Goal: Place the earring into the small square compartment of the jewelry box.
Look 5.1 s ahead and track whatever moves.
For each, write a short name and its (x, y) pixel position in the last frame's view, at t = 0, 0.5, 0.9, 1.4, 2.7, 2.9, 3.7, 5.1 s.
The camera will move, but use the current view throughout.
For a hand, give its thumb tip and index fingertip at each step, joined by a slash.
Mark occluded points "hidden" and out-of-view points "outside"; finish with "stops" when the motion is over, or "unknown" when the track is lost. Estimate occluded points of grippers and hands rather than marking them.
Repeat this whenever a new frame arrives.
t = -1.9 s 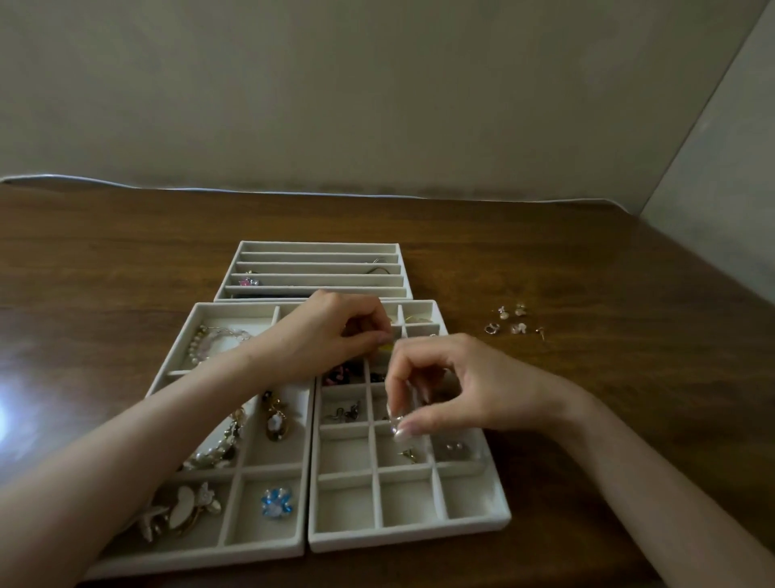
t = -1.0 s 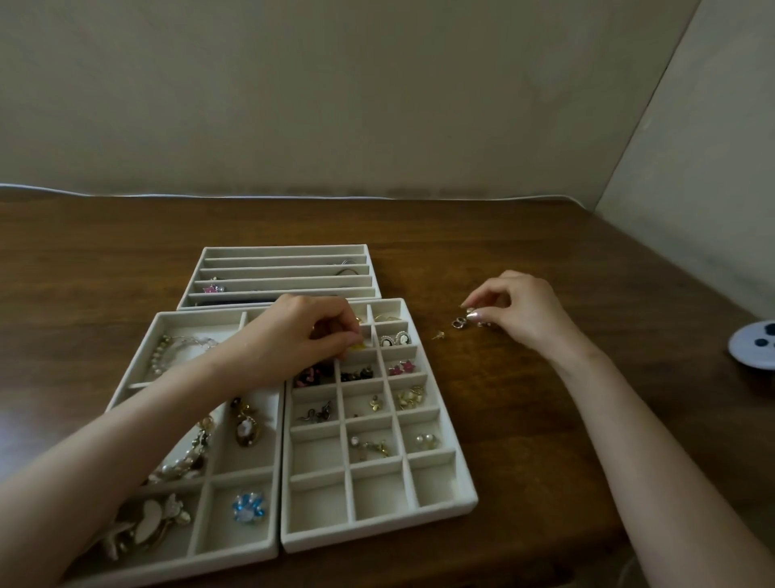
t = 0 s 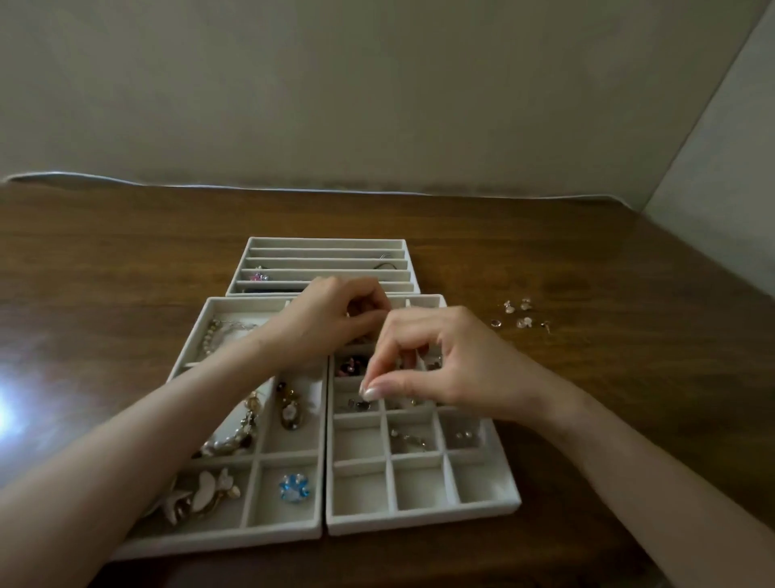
silver hoop earring: (366, 395) (365, 452) stops
gold cluster earring: (524, 323) (524, 323) (524, 323) (522, 318) (501, 459) (474, 495) stops
small round earring: (496, 324) (496, 324) (500, 316) (504, 306) (449, 352) (466, 346) (470, 336) (465, 343)
left hand: (391, 315)/(394, 316) (453, 312)/(452, 302) (513, 330)/(505, 307) (501, 303)/(496, 301) (447, 351)/(450, 349) (467, 341)/(471, 342) (467, 338)/(472, 336) (459, 346)/(468, 338)
right hand: (364, 389)/(364, 381) (536, 284)/(529, 285) (565, 288)/(560, 291) (522, 320)/(520, 312) (511, 474)/(499, 449) (507, 434)/(498, 410) (502, 307)/(506, 294) (519, 301)/(518, 289)

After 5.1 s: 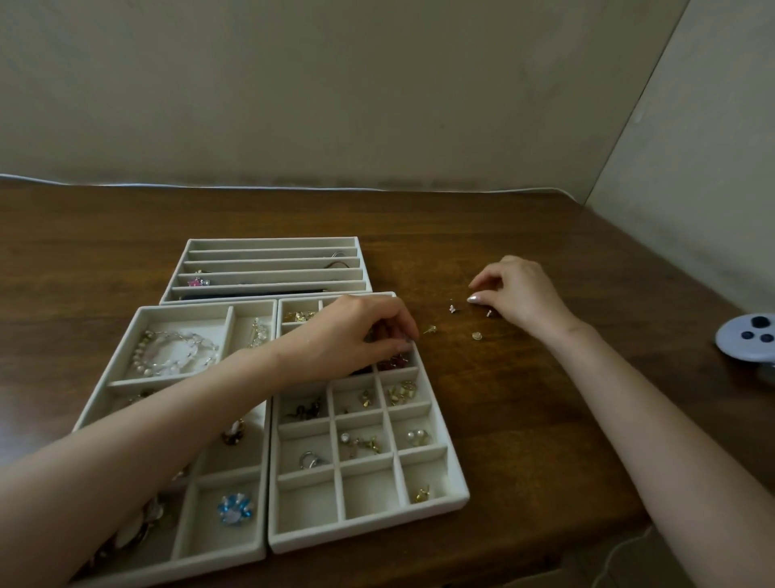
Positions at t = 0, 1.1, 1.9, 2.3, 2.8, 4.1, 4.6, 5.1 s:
small round earring: (414, 341) (416, 478) stops
small gold stud earring: (431, 329) (431, 329) (431, 329) (436, 328) (449, 325) (390, 424) (355, 497) (355, 497)
pale gold flower earring: (477, 336) (477, 336) (477, 336) (475, 329) (480, 317) (459, 323) (395, 474) (389, 500)
left hand: (410, 343)/(419, 335) (410, 342)/(421, 334) (408, 341)/(419, 334) (447, 325)/(431, 306) (453, 325)/(450, 314) (395, 426)/(399, 418) (341, 301)/(348, 301) (399, 297)/(397, 292)
right hand: (471, 294)/(470, 283) (465, 342)/(455, 331) (474, 321)/(471, 316) (471, 328)/(474, 322) (481, 316)/(468, 309) (461, 323)/(458, 317) (393, 479)/(383, 464) (508, 274)/(503, 271)

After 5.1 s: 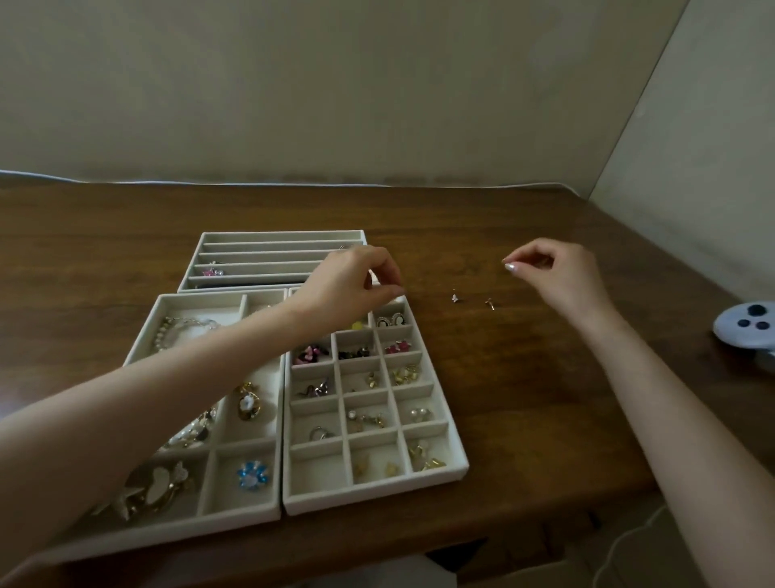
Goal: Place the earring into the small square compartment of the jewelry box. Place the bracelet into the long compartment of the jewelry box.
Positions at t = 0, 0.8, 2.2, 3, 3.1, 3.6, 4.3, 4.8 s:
small white and gold earring: (455, 297) (453, 297) (314, 462) (314, 462) (314, 462) hidden hidden hidden
thin metal stud earring: (490, 304) (485, 302) (305, 445) hidden hidden hidden hidden hidden
white tray with long compartments: (279, 259) (279, 259) (279, 259) (288, 260) (288, 260) (283, 251) (275, 384) (278, 411)
left hand: (403, 286)/(401, 281) (457, 295)/(451, 287) (289, 346)/(298, 339) (197, 251)/(185, 262) (199, 250)/(194, 269) (171, 222)/(170, 243) (121, 351)/(124, 375) (122, 363)/(118, 375)
right hand: (508, 264)/(504, 262) (481, 303)/(480, 297) (319, 439)/(305, 425) (364, 245)/(374, 257) (363, 245)/(370, 266) (375, 228)/(371, 241) (404, 320)/(399, 325) (401, 344)/(405, 340)

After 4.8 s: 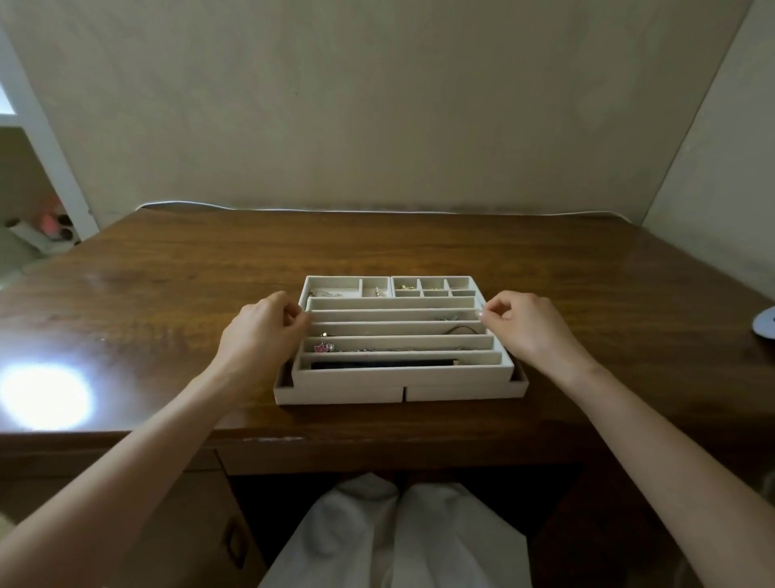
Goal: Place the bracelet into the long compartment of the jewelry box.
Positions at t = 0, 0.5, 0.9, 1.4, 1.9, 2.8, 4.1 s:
pearl bead chain: hidden (396, 322) (387, 310) (404, 283) (396, 263) (409, 260) (382, 240)
left hand: (306, 304)/(300, 313) (379, 296)/(379, 293) (372, 298)/(374, 293) (387, 282)/(397, 278) (386, 269)/(381, 272) (390, 281)/(386, 272) (371, 240)/(367, 236)
right hand: (478, 307)/(480, 308) (429, 299)/(421, 301) (433, 314)/(416, 313) (419, 273)/(420, 269) (423, 268)/(410, 252) (444, 238)/(433, 231) (415, 256)/(408, 262)

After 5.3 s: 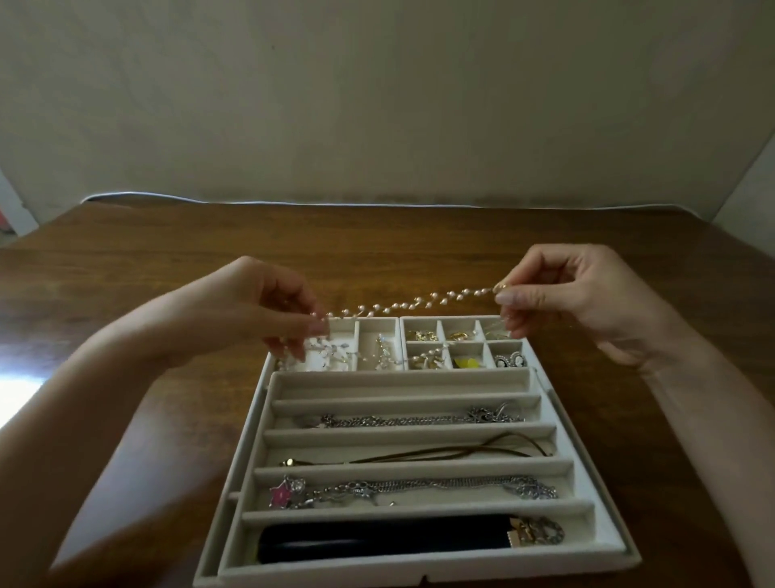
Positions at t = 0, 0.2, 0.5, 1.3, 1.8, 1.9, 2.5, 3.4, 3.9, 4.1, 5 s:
pearl bead chain: (406, 306) (402, 310) (409, 321) (405, 392) stops
silver chain with pendant: (414, 419) (414, 419) (414, 419) (414, 419) (414, 419) (414, 419) (409, 422) (413, 421) (411, 421) (410, 422) (461, 358)
left hand: (333, 331)/(335, 331) (330, 344)/(314, 341) (321, 326)/(317, 310) (312, 392)/(306, 393) unknown
right hand: (501, 306)/(499, 300) (509, 324)/(503, 311) (514, 336)/(512, 327) (505, 396)/(508, 389) (505, 403)/(498, 394) (506, 414)/(489, 412) (485, 421)/(489, 425) (489, 415)/(497, 423) (484, 411)/(469, 417) (485, 413)/(485, 415) (472, 305)/(477, 300)

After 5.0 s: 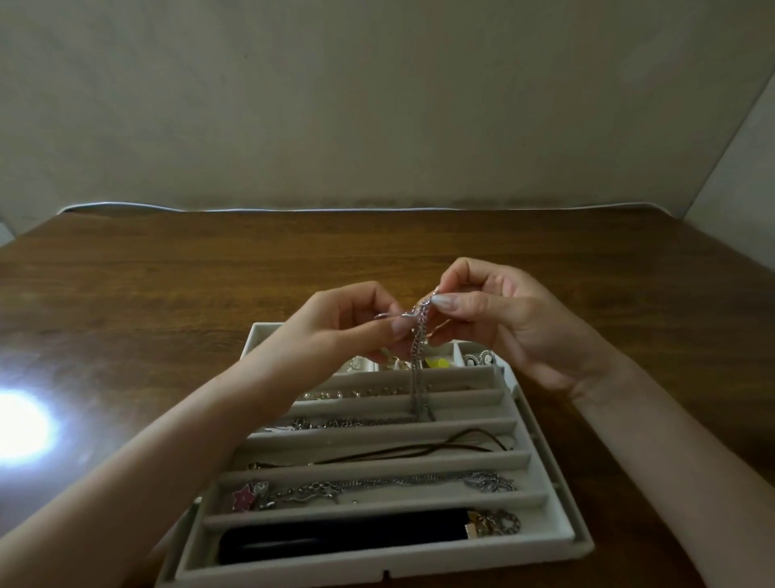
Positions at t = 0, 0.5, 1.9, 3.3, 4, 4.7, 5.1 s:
silver chain with pendant: (418, 358) (413, 362) (432, 371) (402, 368) (404, 369) (404, 352) (398, 347)
left hand: (414, 328)/(413, 333) (390, 318)/(398, 329) (356, 282)/(366, 274) (386, 298)/(397, 311) (391, 315)/(382, 312) (406, 318)/(400, 304) (419, 287)/(442, 307)
right hand: (431, 306)/(436, 301) (428, 314)/(421, 301) (442, 311)/(420, 285) (409, 336)/(396, 318) (399, 342)/(400, 332) (410, 296)/(409, 288) (412, 253)/(407, 245)

